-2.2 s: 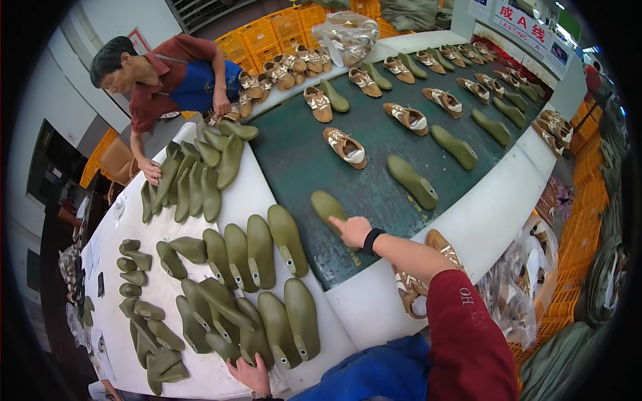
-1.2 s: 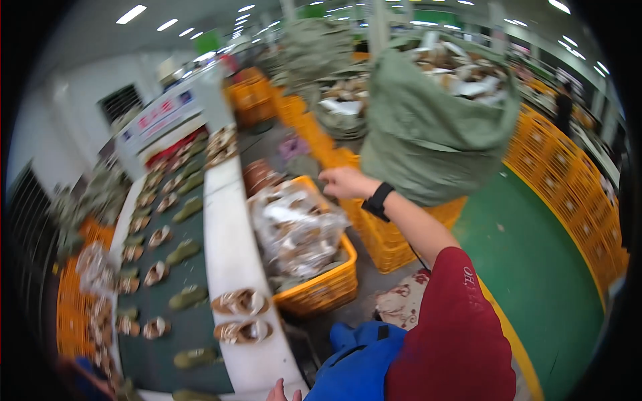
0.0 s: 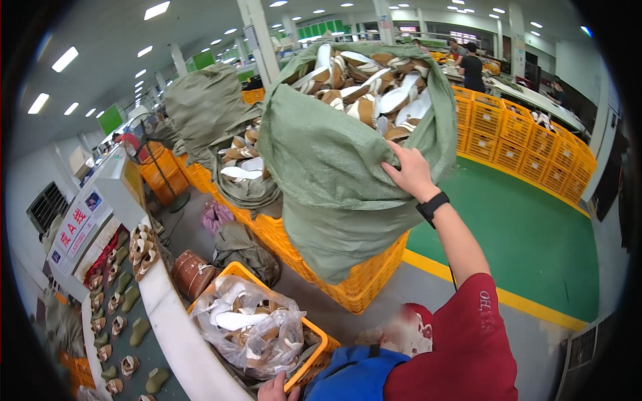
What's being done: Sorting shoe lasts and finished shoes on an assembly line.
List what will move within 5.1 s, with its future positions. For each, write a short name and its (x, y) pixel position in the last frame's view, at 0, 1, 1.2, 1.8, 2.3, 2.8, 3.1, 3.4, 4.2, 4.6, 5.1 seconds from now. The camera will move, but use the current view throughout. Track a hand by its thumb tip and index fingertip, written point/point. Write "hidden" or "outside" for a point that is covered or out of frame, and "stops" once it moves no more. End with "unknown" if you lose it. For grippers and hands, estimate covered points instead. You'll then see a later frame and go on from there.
brown and white sneaker: hidden (394, 62) (390, 47) (314, 77) (331, 90) stops
brown and white sneaker: hidden (352, 56) (352, 56) (352, 56) (367, 66) (347, 52) (342, 52) (340, 49) (316, 77) stops
brown and white sneaker: hidden (373, 91) (373, 91) (373, 91) (373, 91) (373, 91) (373, 91) (373, 91) (361, 76) (371, 40) (332, 56)
left hand: (297, 390)/(282, 374) (284, 299)/(276, 281) (287, 290)/(280, 275) (298, 278)/(293, 259) (296, 288)/(289, 274) (300, 284)/(292, 271) (302, 285)/(293, 271) (301, 286)/(294, 273) (305, 286)/(298, 268) (305, 291)/(300, 272) (301, 262)/(291, 243)
right hand: (387, 165)/(390, 143) (426, 70)/(420, 58) (414, 50)/(418, 42) (339, 77)/(337, 76) (399, 79)/(396, 72) (367, 63)/(374, 60) (360, 62)/(369, 61) (370, 52)/(371, 39) (372, 65)/(377, 66) (391, 41)/(390, 32) (364, 59)/(356, 46)

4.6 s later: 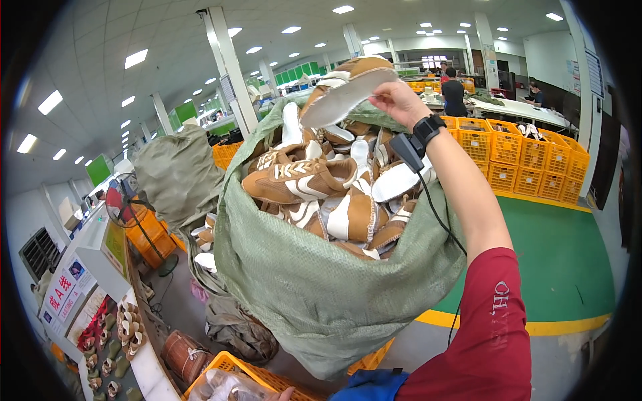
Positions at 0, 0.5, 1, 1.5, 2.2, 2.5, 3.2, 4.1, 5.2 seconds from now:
brown and white sneaker: (348, 92) (292, 135) (263, 272) (317, 137) (358, 137) (358, 137) (358, 137) hidden hidden
brown and white sneaker: (401, 180) (401, 180) (401, 180) (401, 180) (414, 140) (429, 117) (387, 121) (381, 143) (381, 143)
brown and white sneaker: (353, 214) (353, 214) (353, 214) (353, 214) (353, 214) (353, 214) (353, 214) (327, 193) (309, 188)
left hand: outside/(291, 388) (288, 393)/(274, 373) (229, 331)/(218, 304) (275, 308)/(265, 278) (328, 288)/(327, 250) (333, 281)/(324, 245) (341, 295)/(348, 277) (328, 319)/(325, 312) (323, 292)/(313, 242)
right hand: (374, 91)/(373, 78) (340, 134)/(327, 113) (301, 242)/(275, 220) (344, 158)/(329, 130) (449, 155)/(437, 132) (455, 133)/(426, 133) (406, 165)/(404, 140) (357, 186)/(351, 181) (364, 265)/(348, 260)

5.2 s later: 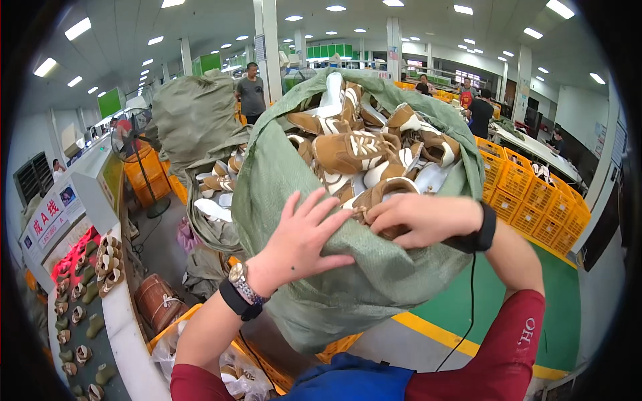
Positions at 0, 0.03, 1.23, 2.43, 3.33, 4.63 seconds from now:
brown and white sneaker: hidden hidden (344, 46) outside hidden hidden
left hand: (342, 256)/(349, 204) (342, 259)/(348, 207) (335, 258)/(337, 214) unknown
right hand: (391, 238)/(377, 229) (392, 230)/(377, 221) (350, 48)/(362, 41) unknown

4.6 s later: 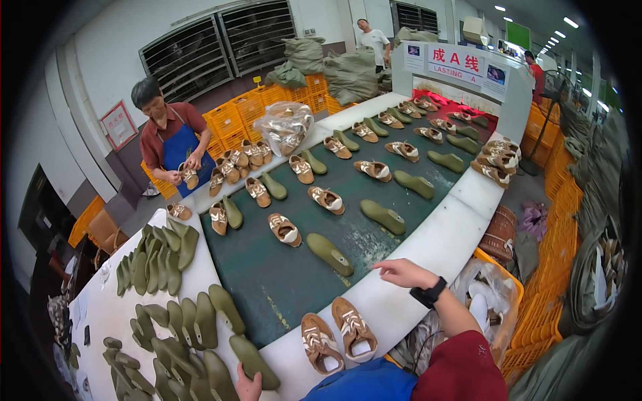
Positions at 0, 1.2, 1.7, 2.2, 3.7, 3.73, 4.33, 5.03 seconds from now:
green shoe last: (254, 362) (287, 282) stops
green shoe last: (227, 308) (249, 287) (249, 287) (250, 287) (248, 382) (247, 381) (245, 377) (246, 371)
brown and white sneaker: (354, 329) (346, 329) (344, 329) (346, 330) (349, 329) (350, 330) (351, 325) (348, 315)
left hand: (257, 371)/(237, 359) (281, 284)/(273, 278) (275, 296)/(260, 283) (280, 299)/(262, 283) (259, 392)/(239, 385) (258, 391)/(238, 384) (254, 387)/(239, 380) (260, 376)/(247, 371)
right hand: (383, 278)/(375, 269) (382, 344)/(380, 336) (376, 346)/(373, 341) (375, 347)/(372, 340) (358, 359)/(352, 350) (358, 359)/(352, 349) (347, 358)/(349, 350) (336, 344)/(336, 333)

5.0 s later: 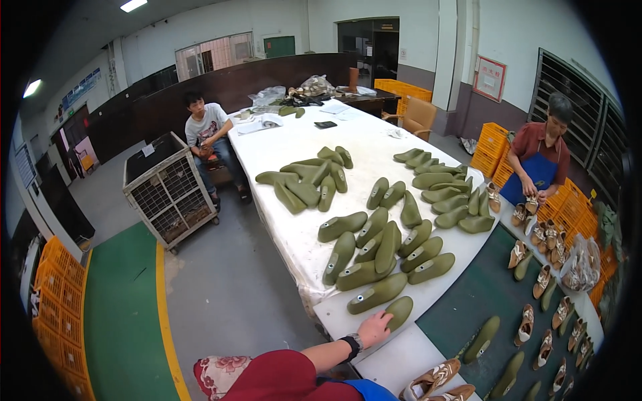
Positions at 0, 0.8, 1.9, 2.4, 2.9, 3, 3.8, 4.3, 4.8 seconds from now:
brown and white sneaker: (453, 395) outside (472, 386) (426, 363) (421, 362) (416, 364) (427, 353) (444, 347) (424, 350)
left hand: (387, 328)/(391, 316) (387, 327)/(391, 314) (440, 383)/(451, 372) (429, 367)/(448, 353) (415, 370)/(428, 364) (428, 365)/(437, 356) (411, 367)/(427, 362) (426, 334)/(442, 326) (428, 349)/(438, 324)
right hand: (415, 387)/(424, 384) outside/(443, 400) (454, 389)/(460, 384) (440, 378)/(439, 367) (437, 378)/(437, 370) (437, 375)/(439, 365) (433, 360)/(439, 354) (436, 358)/(447, 338) (430, 350)/(436, 333)

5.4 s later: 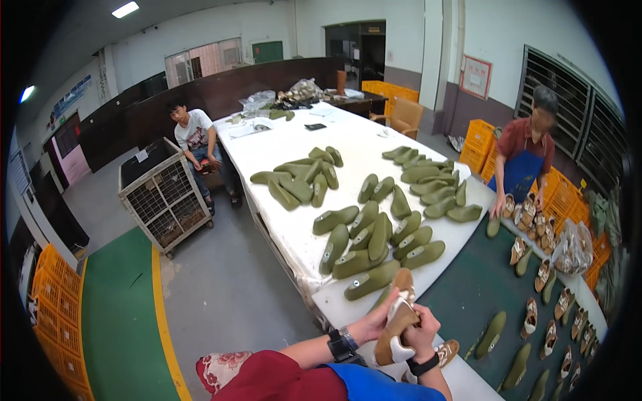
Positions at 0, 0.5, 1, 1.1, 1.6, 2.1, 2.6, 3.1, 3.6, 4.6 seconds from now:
green shoe last: (380, 301) (384, 299) (388, 297) (388, 302) (378, 308) (388, 305) (389, 301) (388, 311) (441, 307) (464, 307)
brown and white sneaker: (397, 316) (412, 286) (539, 315) (574, 305) (508, 287) (505, 283) (503, 289) stops
left hand: (397, 290)/(413, 301) (415, 259)/(422, 262) (380, 331)/(390, 310) (378, 333)/(389, 313) (373, 316)/(379, 306) (383, 318)/(386, 309) (389, 303)/(391, 298) (379, 316)/(383, 308) (362, 312)/(371, 308) (359, 289)/(370, 281)
right hand: (409, 318)/(413, 307) (424, 334)/(425, 320) (522, 345)/(530, 342) (558, 335)/(565, 332) (498, 300)/(503, 299) (490, 302)/(492, 294) (387, 322)/(391, 306) (372, 336)/(382, 316) (431, 313)/(444, 304) (455, 342)/(454, 348)

